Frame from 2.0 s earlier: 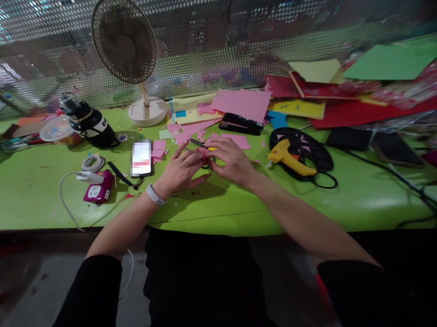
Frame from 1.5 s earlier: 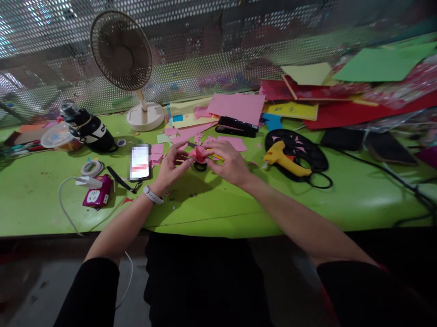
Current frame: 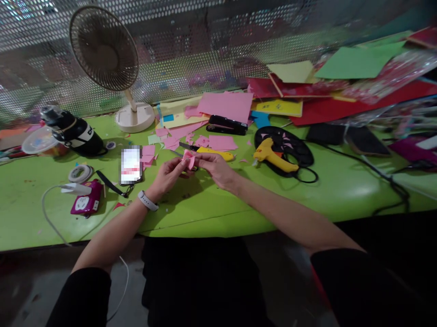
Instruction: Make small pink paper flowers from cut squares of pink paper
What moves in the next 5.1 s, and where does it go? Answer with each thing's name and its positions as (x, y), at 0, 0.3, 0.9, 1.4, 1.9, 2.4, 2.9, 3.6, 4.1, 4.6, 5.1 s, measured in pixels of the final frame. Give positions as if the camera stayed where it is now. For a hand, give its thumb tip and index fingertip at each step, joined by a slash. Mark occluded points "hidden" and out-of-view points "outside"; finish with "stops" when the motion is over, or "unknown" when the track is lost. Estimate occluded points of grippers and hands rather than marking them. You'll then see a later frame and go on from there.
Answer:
pink paper flower: (189, 160) (190, 160) (194, 150) (187, 159) (183, 160) (182, 166) hidden hidden hidden hidden hidden
tiny pink paper piece: hidden hidden hidden hidden hidden (206, 141) (195, 146) (189, 158) stops
left hand: (189, 162)/(192, 167) (188, 161)/(191, 167) (170, 149)/(177, 154) (187, 164)/(187, 154) (180, 158)/(182, 161) (175, 164)/(177, 166) (181, 158)/(182, 154) (189, 162)/(193, 161) (189, 162)/(188, 164) (189, 161)/(186, 166) (186, 159)/(189, 164)
right hand: (190, 162)/(187, 166) (190, 161)/(187, 165) (198, 154)/(196, 154) (192, 164)/(188, 162) (194, 160)/(191, 160) (208, 141)/(205, 143) (200, 148)/(198, 147) (190, 163)/(188, 163) (188, 164)/(188, 163) (186, 169)/(187, 161) (189, 165)/(190, 162)

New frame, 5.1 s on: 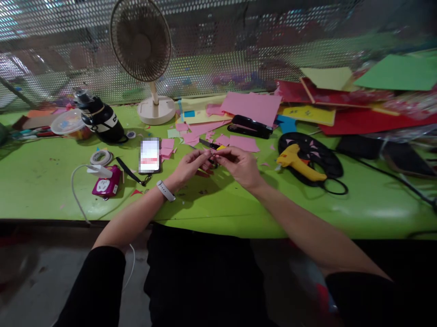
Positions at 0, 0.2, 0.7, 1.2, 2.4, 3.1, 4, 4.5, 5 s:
tiny pink paper piece: (213, 153) (216, 155) (216, 153) (215, 155) (231, 184) (221, 175) (219, 180) stops
yellow hot glue gun: (295, 160) (295, 160) (295, 160) (295, 160) (295, 160) (295, 160) (293, 157) (293, 155) (282, 131)
left hand: (211, 153)/(212, 158) (214, 159)/(216, 158) (215, 161)/(214, 161) (215, 161)/(215, 161) (217, 168)/(217, 167) (221, 178)/(221, 179) (199, 158)/(196, 162) (202, 154)/(200, 157) (203, 153)/(199, 155)
right hand: (213, 159)/(214, 156) (215, 157)/(216, 155) (224, 149)/(219, 152) (215, 156)/(217, 157) (231, 185)/(232, 185) (225, 174)/(223, 178) (260, 167)/(260, 167) (291, 168)/(300, 155) (265, 144)/(267, 139)

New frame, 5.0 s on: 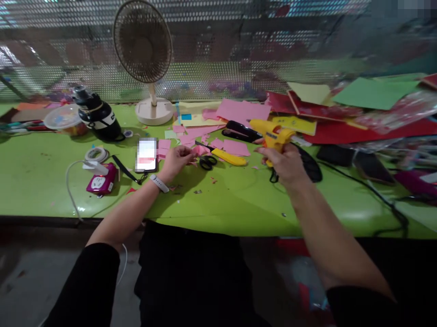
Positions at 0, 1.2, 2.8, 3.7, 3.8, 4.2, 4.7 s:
yellow hot glue gun: (272, 136) hidden (224, 157) (223, 157) (239, 151) (276, 158) (279, 161)

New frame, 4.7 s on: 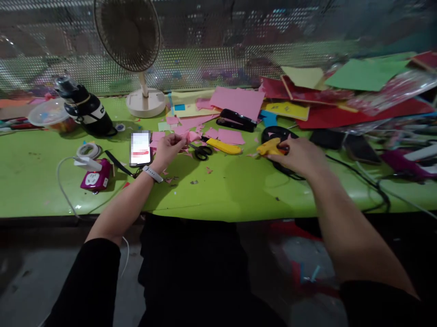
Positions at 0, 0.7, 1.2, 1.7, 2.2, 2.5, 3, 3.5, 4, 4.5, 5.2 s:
pink paper flower: (192, 137) (193, 139) (198, 138) (203, 142) (204, 143) stops
tiny pink paper piece: (209, 171) (209, 172) (209, 161) (206, 155) (205, 153) (206, 153) hidden hidden hidden hidden hidden
left hand: (188, 141)/(184, 143) (191, 143)/(187, 146) (194, 145)/(192, 146) (203, 156)/(198, 150) (204, 158)/(198, 151) (203, 156)/(198, 150) (205, 157)/(199, 151) (200, 150)/(200, 152) (202, 153)/(203, 154) stops
right hand: (268, 154)/(277, 148) (208, 170)/(207, 173) (207, 162)/(208, 163) (207, 157)/(208, 158) (206, 158)/(207, 158) (206, 158)/(205, 153) (205, 159)/(204, 155) (207, 157)/(210, 158) (210, 150)/(211, 152) stops

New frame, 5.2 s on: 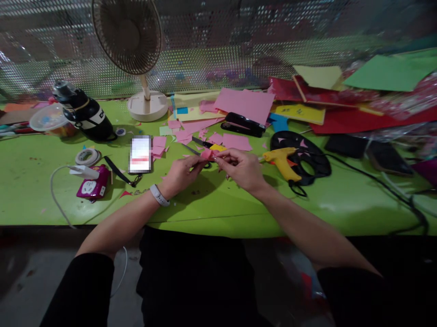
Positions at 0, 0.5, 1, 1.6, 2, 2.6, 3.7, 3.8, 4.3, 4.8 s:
pink paper flower: (208, 156) (209, 156) (212, 157) (209, 152) (211, 150) (241, 124) (213, 127) stops
left hand: (204, 164)/(209, 162) (205, 164)/(208, 163) (207, 167)/(209, 165) (202, 163)/(206, 157) (198, 162)/(207, 153) unknown
right hand: (213, 159)/(214, 160) (215, 160)/(220, 156) (218, 159)/(219, 154) (221, 156)/(221, 151) (219, 156)/(216, 155) (247, 131)/(246, 131) (236, 150)/(237, 145) (238, 148)/(240, 148) (236, 147)/(238, 148) (233, 141)/(240, 142)

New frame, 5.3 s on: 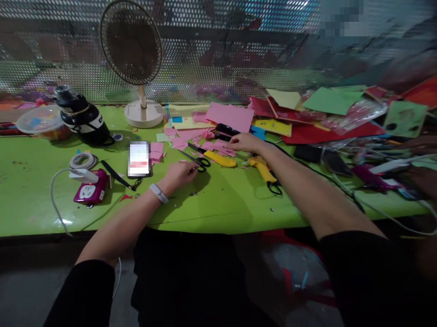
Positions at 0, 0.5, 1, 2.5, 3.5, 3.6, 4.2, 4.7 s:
pink paper rectangle: (225, 146) (220, 146) hidden (205, 162) stops
left hand: (195, 169)/(200, 170) (195, 170)/(199, 169) (195, 171)/(200, 169) (200, 162)/(205, 161) (206, 168)/(206, 165) (206, 168)/(206, 165) (205, 170)/(205, 158) (204, 169)/(202, 157)

